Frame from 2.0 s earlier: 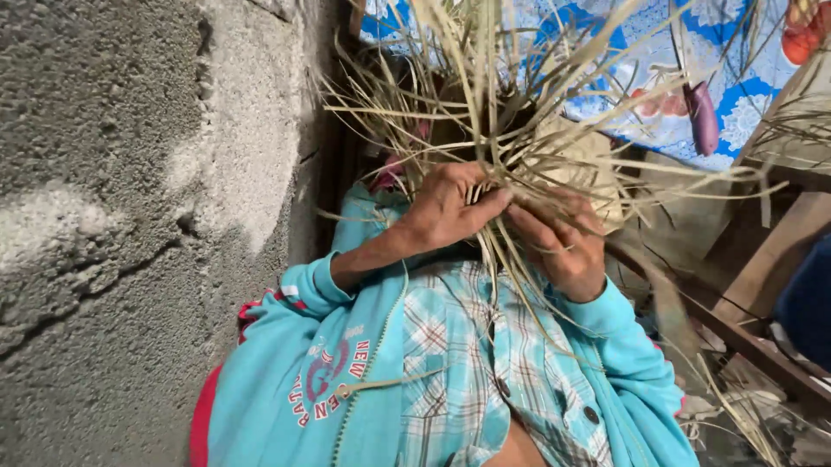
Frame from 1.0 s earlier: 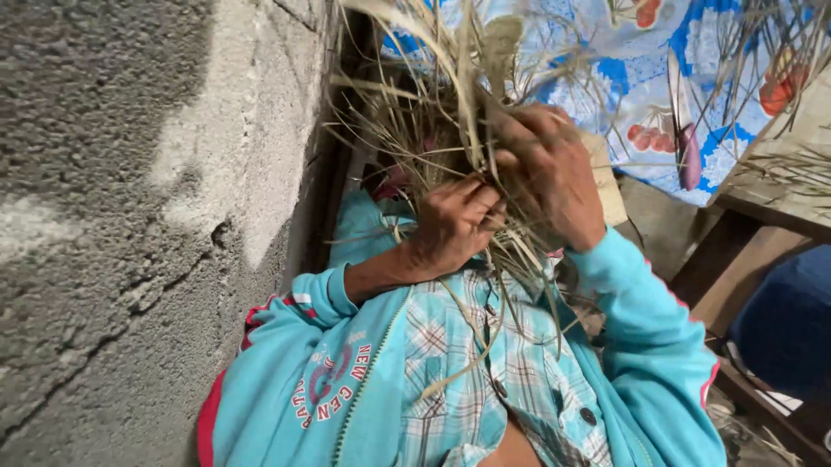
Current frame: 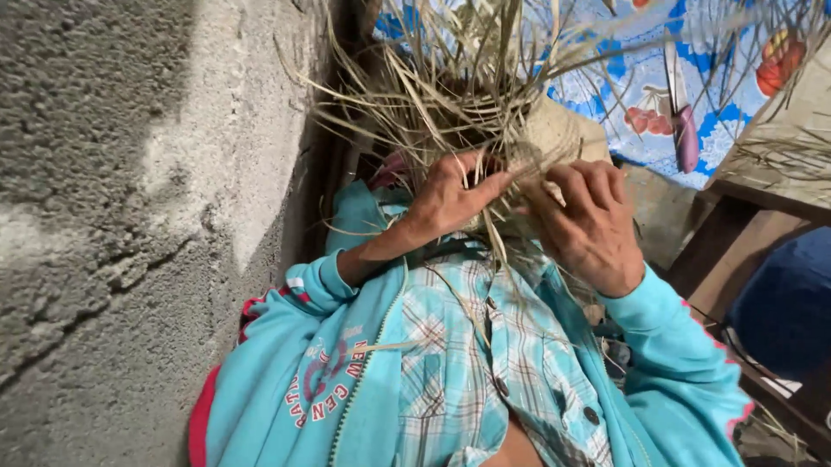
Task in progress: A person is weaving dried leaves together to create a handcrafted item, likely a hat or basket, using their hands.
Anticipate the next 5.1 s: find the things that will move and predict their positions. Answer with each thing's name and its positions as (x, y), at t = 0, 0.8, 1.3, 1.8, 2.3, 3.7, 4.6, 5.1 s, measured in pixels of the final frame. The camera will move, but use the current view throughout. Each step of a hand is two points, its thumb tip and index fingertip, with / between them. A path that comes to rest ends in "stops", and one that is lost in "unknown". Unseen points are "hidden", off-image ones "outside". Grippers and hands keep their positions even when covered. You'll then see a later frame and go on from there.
partly woven dried-leaf basket with loose strands: (478, 149) (472, 141) (476, 142) (483, 141) (525, 171) (450, 143) (462, 150) (471, 151)
left hand: (499, 176)/(497, 173) (491, 182)/(482, 173) (506, 183)/(493, 168) (528, 176)/(501, 189) (572, 235)/(580, 220) (451, 204)/(459, 199) (458, 200)/(463, 198) (478, 213)/(480, 204)
right hand: (528, 204)/(525, 186) (509, 184)/(498, 170) (514, 188)/(519, 180) (583, 241)/(592, 234) (601, 288)/(596, 283) (466, 199)/(456, 190) (472, 219)/(461, 209) (493, 195)/(496, 195)

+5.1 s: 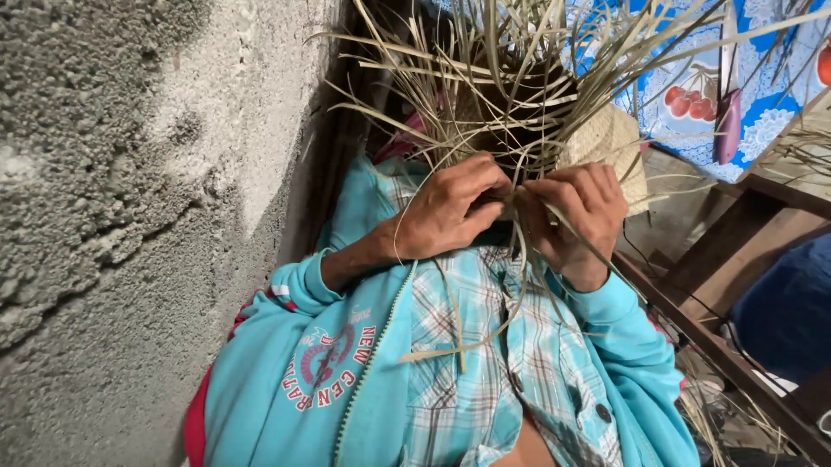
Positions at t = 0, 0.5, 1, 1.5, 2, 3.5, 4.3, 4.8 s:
partly woven dried-leaf basket with loose strands: (504, 135) (509, 135) (508, 133) (507, 132) (513, 132) (516, 140) (517, 141) (525, 140)
left hand: (504, 202)/(508, 194) (512, 197)/(511, 195) (508, 185)/(501, 194) (507, 184)/(516, 191) (521, 185)/(516, 191) (522, 187)/(511, 202) (521, 187)/(510, 203) (531, 211)/(522, 209)
right hand: (523, 185)/(527, 186) (533, 200)/(535, 200) (595, 159)/(595, 179) (523, 188)/(522, 180) (527, 208)/(524, 199) (559, 235)/(547, 222) (542, 181)/(553, 170) (546, 208)/(542, 213)

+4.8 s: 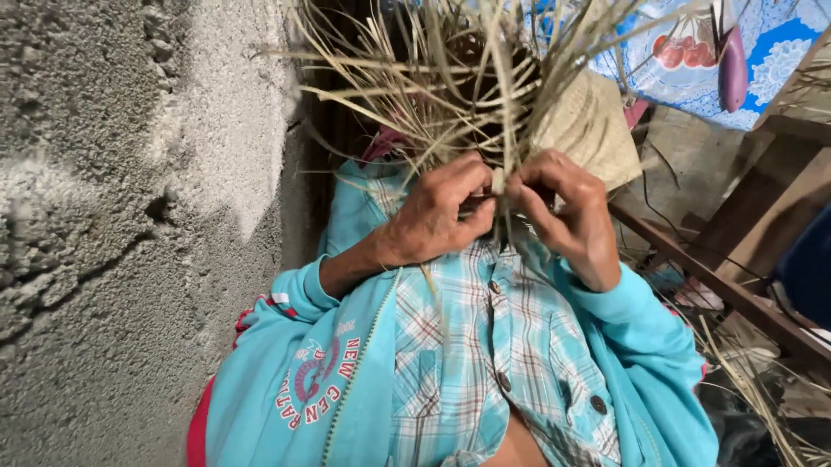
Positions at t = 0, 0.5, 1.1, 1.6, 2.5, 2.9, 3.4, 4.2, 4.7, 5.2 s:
left hand: (500, 195)/(491, 195) (498, 178)/(490, 182) (495, 173)/(503, 173) (498, 177)/(496, 187) (496, 176)/(491, 176) (501, 174)/(497, 181) (505, 172)/(504, 181) (504, 189)/(510, 185) (500, 187)/(506, 189) (512, 176)/(505, 193)
right hand: (513, 191)/(512, 195) (580, 178)/(556, 174) (498, 172)/(507, 158) (527, 217)/(522, 199) (510, 190)/(506, 182) (513, 187)/(513, 164) (528, 232)/(511, 228) (521, 187)/(512, 183) (513, 176)/(506, 178) (516, 188)/(520, 175)

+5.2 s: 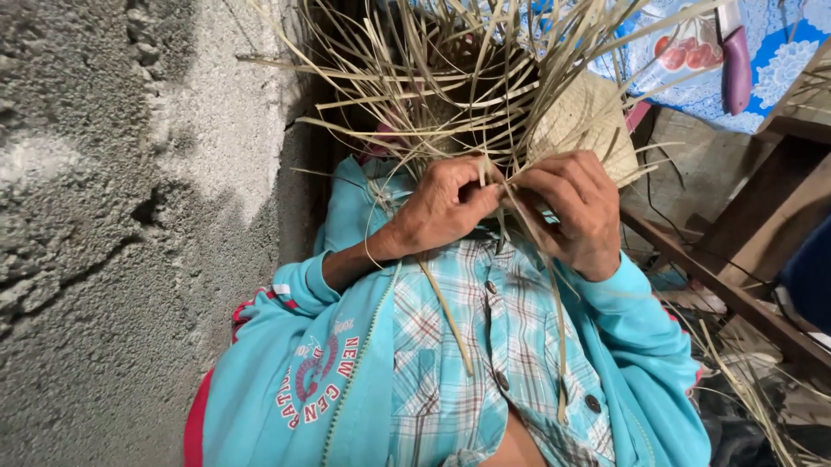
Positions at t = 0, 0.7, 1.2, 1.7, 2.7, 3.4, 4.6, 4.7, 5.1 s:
left hand: (504, 182)/(498, 199) (491, 161)/(482, 200) (489, 166)/(489, 194) (499, 185)/(498, 184) (504, 177)/(496, 197) (497, 168)/(494, 186) (502, 181)/(498, 180) (501, 181)/(497, 184) (495, 181)/(488, 186)
right hand: (509, 194)/(513, 181) (526, 204)/(526, 197) (530, 196)/(525, 188) (519, 205)/(514, 194) (517, 192)/(511, 181) (503, 165)/(507, 164) (505, 183)/(511, 175) (505, 181)/(517, 175) (515, 166)/(523, 165)

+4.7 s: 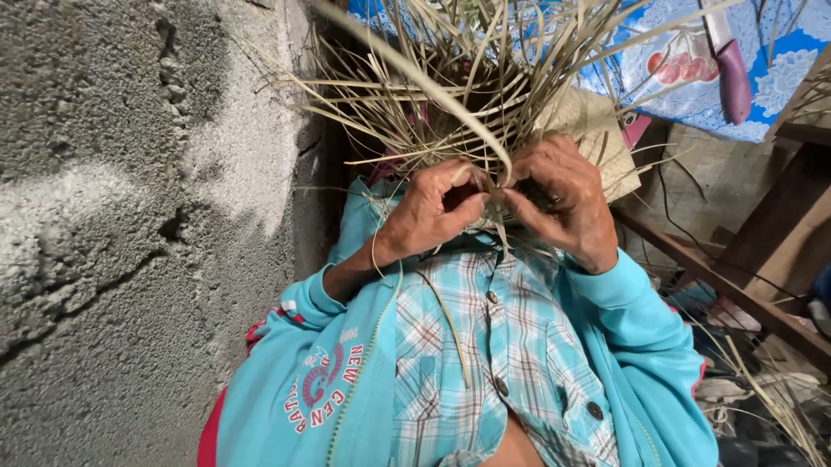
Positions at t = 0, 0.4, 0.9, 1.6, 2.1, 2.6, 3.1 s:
right hand: (496, 193)/(507, 187) (508, 179)/(516, 178) (518, 188)/(518, 187) (503, 231)/(503, 223) (525, 204)/(512, 190) (502, 180)/(503, 181) (521, 159)/(528, 149)

